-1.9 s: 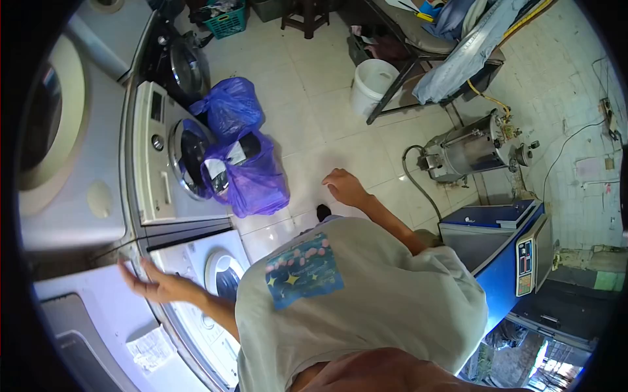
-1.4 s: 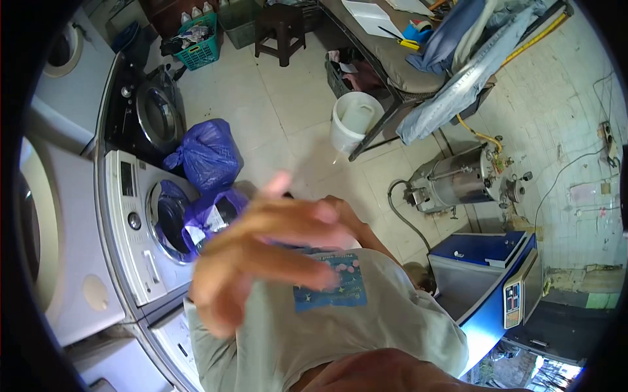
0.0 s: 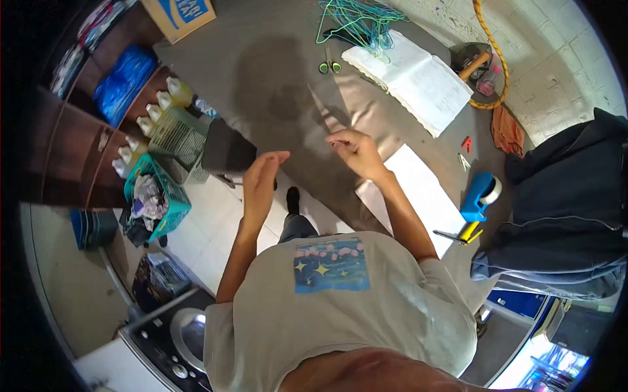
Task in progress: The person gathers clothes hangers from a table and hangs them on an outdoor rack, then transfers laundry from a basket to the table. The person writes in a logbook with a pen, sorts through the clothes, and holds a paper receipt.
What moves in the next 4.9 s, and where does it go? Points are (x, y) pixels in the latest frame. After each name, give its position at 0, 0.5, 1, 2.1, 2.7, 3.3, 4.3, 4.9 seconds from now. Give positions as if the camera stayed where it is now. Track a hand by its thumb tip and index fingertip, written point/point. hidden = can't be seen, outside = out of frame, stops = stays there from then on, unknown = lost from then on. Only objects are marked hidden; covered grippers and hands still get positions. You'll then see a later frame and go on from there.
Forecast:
bunch of green and blue wire hangers: (361, 22) (361, 22) (353, 13) (351, 2) (353, 6) (358, 17) (357, 21) outside
black sock: (348, 36) (348, 36) (357, 39) (386, 35) (386, 45) (390, 46) (392, 34) (377, 13)
left hand: (274, 158)/(286, 156) (316, 42)/(313, 38) (334, 10)/(338, 16) (317, 17)/(308, 5) (369, 7)/(373, 5) (390, 22)/(381, 3) (387, 17)/(385, 12) outside
right hand: (338, 145)/(331, 140) (350, 35)/(347, 32) (341, 37)/(347, 29) (385, 21)/(387, 24) (380, 33)/(389, 36) (390, 32)/(391, 37) (392, 24)/(391, 27) (373, 1)/(375, 3)

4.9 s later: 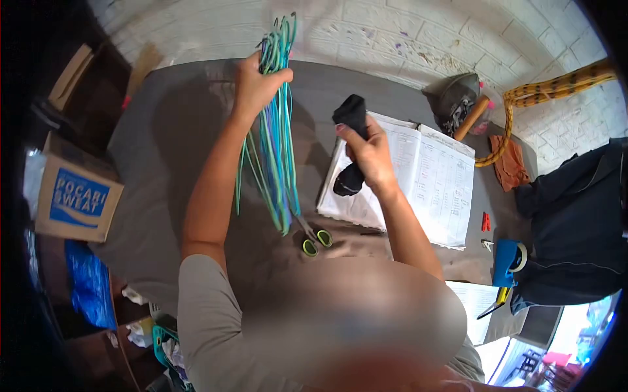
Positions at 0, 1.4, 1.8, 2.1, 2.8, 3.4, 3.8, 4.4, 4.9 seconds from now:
bunch of green and blue wire hangers: (273, 132) (416, 390) outside outside (280, 383) (253, 363) outside hidden outside
black sock: (351, 142) (452, 380) outside outside (443, 360) (384, 299) outside outside outside
left hand: (287, 73)/(285, 60) outside/(481, 383) outside/(547, 385) outside/(550, 381) outside (210, 357)/(200, 343) outside unknown
right hand: (340, 128)/(343, 127) outside/(459, 370) outside outside (469, 344)/(468, 338) (371, 297)/(367, 296) outside outside outside

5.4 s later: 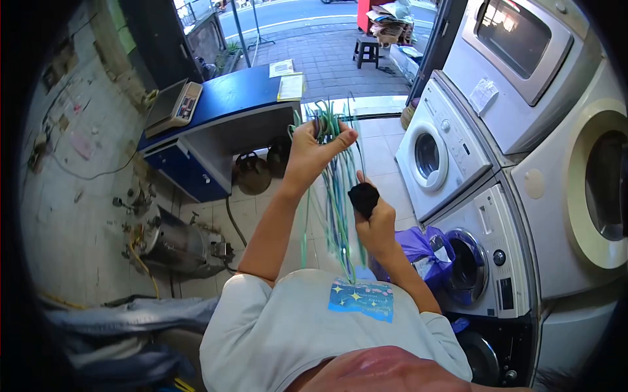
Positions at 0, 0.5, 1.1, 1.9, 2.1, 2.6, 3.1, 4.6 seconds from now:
bunch of green and blue wire hangers: (334, 181) (392, 72) (403, 40) (415, 33) (416, 30) (417, 33) (416, 31) (415, 36)
black sock: (363, 200) (405, 101) (459, 48) (461, 7) (450, 4) (419, 10) hidden hidden
grey-framed dryer door with window: (515, 41) (515, 41) (515, 41) (471, 14) (462, 11) outside outside (483, 14)
left hand: (354, 133)/(348, 133) (400, 54)/(396, 55) (402, 22)/(402, 27) (417, 18)/(417, 23) (420, 16)/(420, 21) (421, 19)/(420, 23) (419, 19)/(418, 23) (414, 20)/(414, 24)
right hand: (359, 205)/(363, 174) (409, 106)/(407, 88) (452, 44)/(453, 44) (454, 4)/(460, 7) (450, 5)/(457, 6) (414, 7)/(420, 8) outside (479, 1)/(484, 8)

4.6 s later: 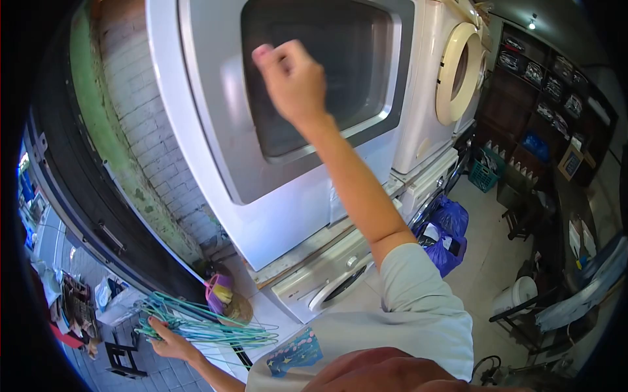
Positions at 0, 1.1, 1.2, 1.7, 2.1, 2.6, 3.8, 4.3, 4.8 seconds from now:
bunch of green and blue wire hangers: (201, 325) (265, 326) (273, 321) (285, 324) (292, 324) (291, 324) outside hidden hidden
grey-framed dryer door with window: (309, 83) (341, 88) (341, 88) (341, 88) (341, 88) (341, 88) hidden hidden hidden
left hand: (149, 320)/(157, 321) (208, 352)/(213, 354) (213, 353)/(212, 352) (229, 353)/(226, 354) (239, 353)/(235, 352) (237, 347)/(234, 347) outside unknown
right hand: (262, 53)/(278, 65) outside outside outside outside outside outside unknown

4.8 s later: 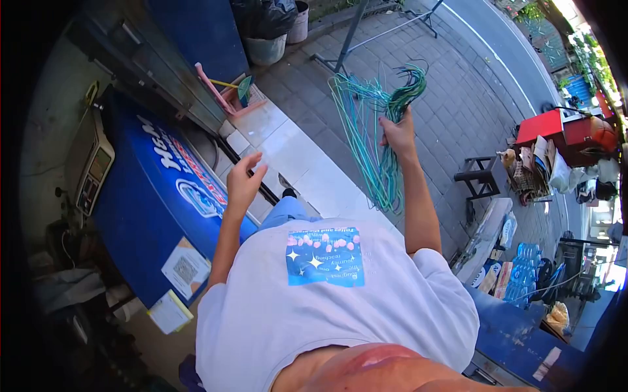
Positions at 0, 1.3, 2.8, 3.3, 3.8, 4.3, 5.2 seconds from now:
bunch of green and blue wire hangers: (375, 132) outside outside outside outside hidden hidden
left hand: (267, 167)/(261, 153) (249, 46)/(248, 44) (263, 31)/(261, 31) (261, 27)/(258, 27) unknown
right hand: (382, 119)/(394, 105) outside outside outside unknown

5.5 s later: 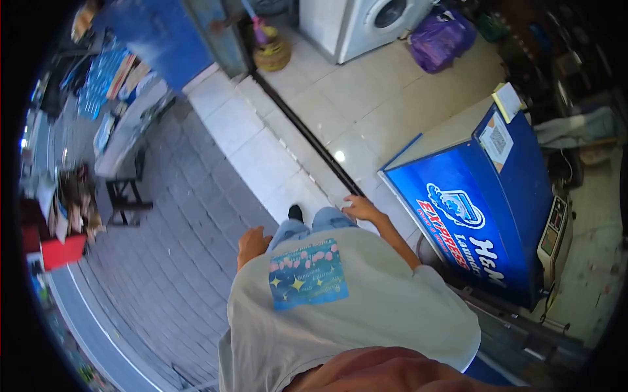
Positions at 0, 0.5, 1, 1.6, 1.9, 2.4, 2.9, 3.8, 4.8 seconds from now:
left hand: (270, 238)/(262, 229) (314, 145)/(311, 135) (399, 63)/(396, 57) (428, 23)/(423, 22) (471, 26)/(470, 26) (502, 39)/(499, 39) (508, 40)/(505, 39) (521, 34)/(518, 33) (514, 23)/(512, 22)
right hand: (343, 210)/(346, 199) (360, 143)/(365, 138) (428, 92)/(429, 93) (464, 45)/(463, 48) (488, 51)/(488, 55) (528, 64)/(528, 68) (531, 59)/(530, 62) (533, 46)/(533, 48) (518, 27)/(517, 29)

